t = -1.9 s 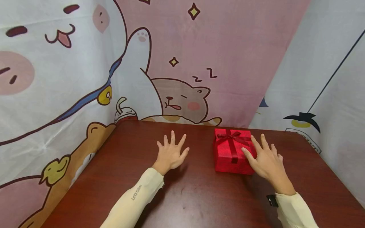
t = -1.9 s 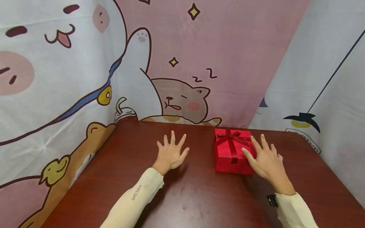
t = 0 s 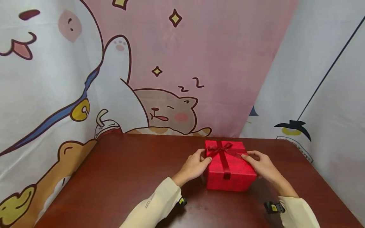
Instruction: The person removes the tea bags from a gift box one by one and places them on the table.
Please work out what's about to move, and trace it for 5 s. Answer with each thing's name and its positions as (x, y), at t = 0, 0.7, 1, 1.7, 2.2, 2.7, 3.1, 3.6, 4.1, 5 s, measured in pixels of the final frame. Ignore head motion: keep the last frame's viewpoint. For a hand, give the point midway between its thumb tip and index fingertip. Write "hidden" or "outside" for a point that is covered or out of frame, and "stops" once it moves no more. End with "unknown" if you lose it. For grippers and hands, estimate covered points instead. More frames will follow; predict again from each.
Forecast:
red gift box lid with ribbon bow: (229, 158) (214, 148) (192, 148) (164, 150) (158, 155) (155, 161) (155, 164) stops
left hand: (212, 154) (197, 142) (176, 142) (149, 144) (144, 150) (144, 159) (145, 162) (145, 164) (148, 158) (150, 166)
right hand: (248, 155) (236, 144) (215, 143) (187, 145) (180, 150) (176, 158) (175, 161) (175, 162) (186, 158) (223, 154)

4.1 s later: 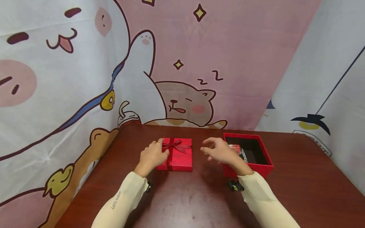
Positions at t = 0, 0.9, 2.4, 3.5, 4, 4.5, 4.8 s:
red and black tea bag with salmon label: (236, 150) (236, 150) (235, 153) (235, 152) (236, 152) (237, 149) (245, 147)
left hand: (169, 145) (171, 153) (185, 152) (228, 146) (231, 151) stops
right hand: (206, 146) (241, 144) (241, 148) (239, 150) (239, 150) (243, 147) (251, 145)

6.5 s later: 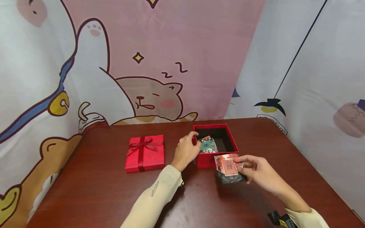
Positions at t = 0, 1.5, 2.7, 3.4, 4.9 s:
red and black tea bag with salmon label: (230, 169) (231, 187) stops
right hand: (240, 164) (241, 182) (242, 148) (222, 139) (215, 138)

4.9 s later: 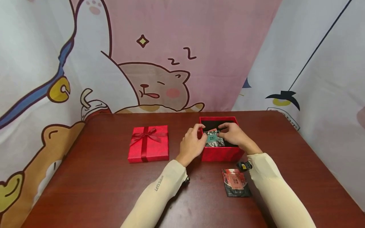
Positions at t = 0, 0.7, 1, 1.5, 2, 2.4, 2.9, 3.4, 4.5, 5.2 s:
black tea bag with teal label: (213, 139) (214, 140) (213, 139) (213, 139) (216, 135) (215, 134) (217, 132) (219, 132) (224, 135) (228, 137)
right hand: (222, 131) (221, 132) (221, 133) (220, 136) (223, 131) (223, 130) (225, 128) (229, 128) (236, 132) (240, 133)

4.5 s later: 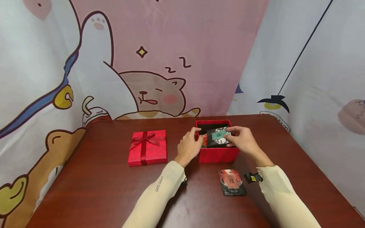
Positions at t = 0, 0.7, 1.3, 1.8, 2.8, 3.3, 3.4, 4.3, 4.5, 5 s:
black tea bag with teal label: (218, 136) (222, 138) (225, 141) (227, 145) (230, 153) (230, 158) (231, 159) (237, 165) (237, 167) (240, 169)
right hand: (229, 133) (234, 135) (237, 137) (238, 141) (242, 149) (243, 154) (244, 155) (250, 161) (250, 162) (252, 164)

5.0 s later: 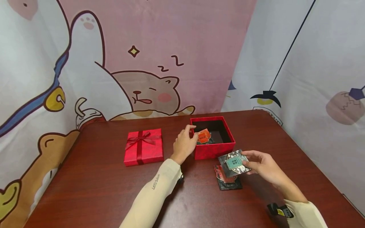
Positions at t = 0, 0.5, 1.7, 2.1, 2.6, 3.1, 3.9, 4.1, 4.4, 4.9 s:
black tea bag with teal label: (234, 163) (238, 163) (245, 167) (248, 168) (249, 169) (251, 171) stops
right hand: (246, 158) (250, 158) (257, 163) (260, 163) (262, 164) (263, 165) stops

